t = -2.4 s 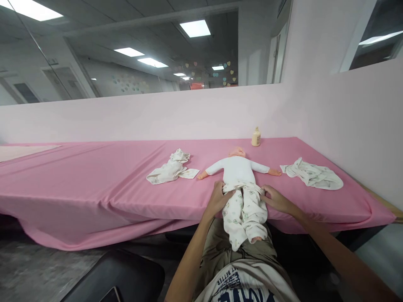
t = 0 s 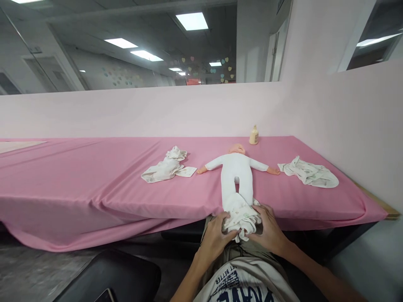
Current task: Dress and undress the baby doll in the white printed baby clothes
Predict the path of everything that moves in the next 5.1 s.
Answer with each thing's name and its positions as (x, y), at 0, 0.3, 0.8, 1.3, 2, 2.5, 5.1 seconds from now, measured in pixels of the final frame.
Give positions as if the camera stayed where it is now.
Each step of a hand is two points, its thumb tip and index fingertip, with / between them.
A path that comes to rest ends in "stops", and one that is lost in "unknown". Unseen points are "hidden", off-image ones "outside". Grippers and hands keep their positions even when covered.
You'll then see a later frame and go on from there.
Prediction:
white printed baby pants: (241, 220) (242, 223) (243, 231) (242, 246) (249, 176) (246, 159) (328, 187)
left hand: (235, 231)/(230, 218) (233, 232)/(226, 215) (235, 233)/(233, 231) unknown
right hand: (248, 234)/(248, 207) (249, 233)/(249, 215) (249, 233)/(250, 228) (258, 255)/(254, 239) (275, 153)/(269, 153) (272, 126)/(286, 127) (334, 189)/(342, 177)

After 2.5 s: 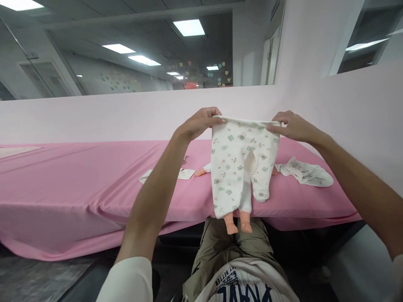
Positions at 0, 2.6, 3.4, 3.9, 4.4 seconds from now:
white printed baby pants: (242, 159) (322, 184) (309, 186) stops
white printed baby top: (306, 173) (306, 173) (301, 166) (295, 164) (305, 165)
left hand: (226, 122)/(221, 121) (243, 160)/(242, 156) (202, 167)/(203, 166) (177, 171)/(175, 166) (167, 164)/(165, 164)
right hand: (266, 128)/(280, 129) (329, 188)/(337, 176) (297, 166)/(298, 164) (290, 160)/(294, 155) (273, 159)/(273, 154)

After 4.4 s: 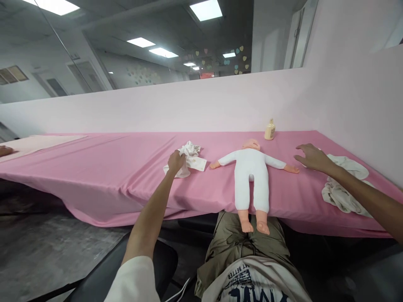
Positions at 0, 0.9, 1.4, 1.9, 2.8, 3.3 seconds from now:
white baby shirt: (184, 164) (232, 158) (241, 153) (247, 172) (244, 177) (247, 180)
left hand: (183, 155)/(182, 155) (224, 139)/(224, 145) (198, 139)/(199, 146) (225, 166)/(219, 167) (216, 166)/(218, 164) (232, 184)/(232, 178)
right hand: (296, 155)/(296, 149) (235, 150)/(236, 152) unknown

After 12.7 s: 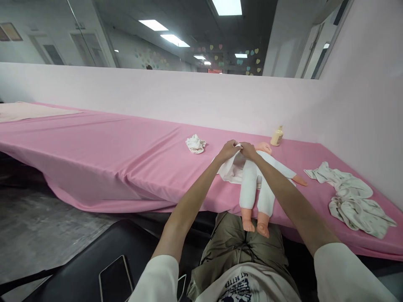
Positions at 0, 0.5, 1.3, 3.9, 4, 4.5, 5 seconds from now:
white baby shirt: (232, 167) (234, 158) (236, 162) (265, 179) (266, 180) (272, 177) (274, 176)
left hand: (241, 148)/(239, 149) (247, 167)/(250, 163) (284, 172)/(288, 168) (282, 157)/(281, 152) stops
right hand: (240, 149)/(237, 150) (252, 150)/(249, 150) (297, 171)/(300, 176) (274, 173)/(271, 162) (274, 175)/(269, 163) (287, 173)/(282, 165) (302, 168)/(302, 164)

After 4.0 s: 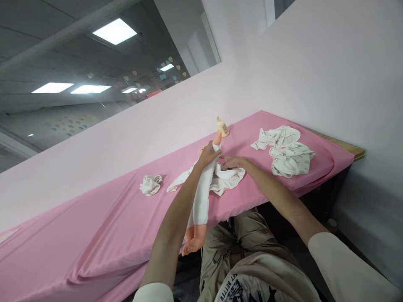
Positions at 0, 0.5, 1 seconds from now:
white baby shirt: (225, 177) (227, 171) (229, 169)
right hand: (221, 173)/(216, 163) (232, 163)/(228, 156) (244, 148)/(243, 144)

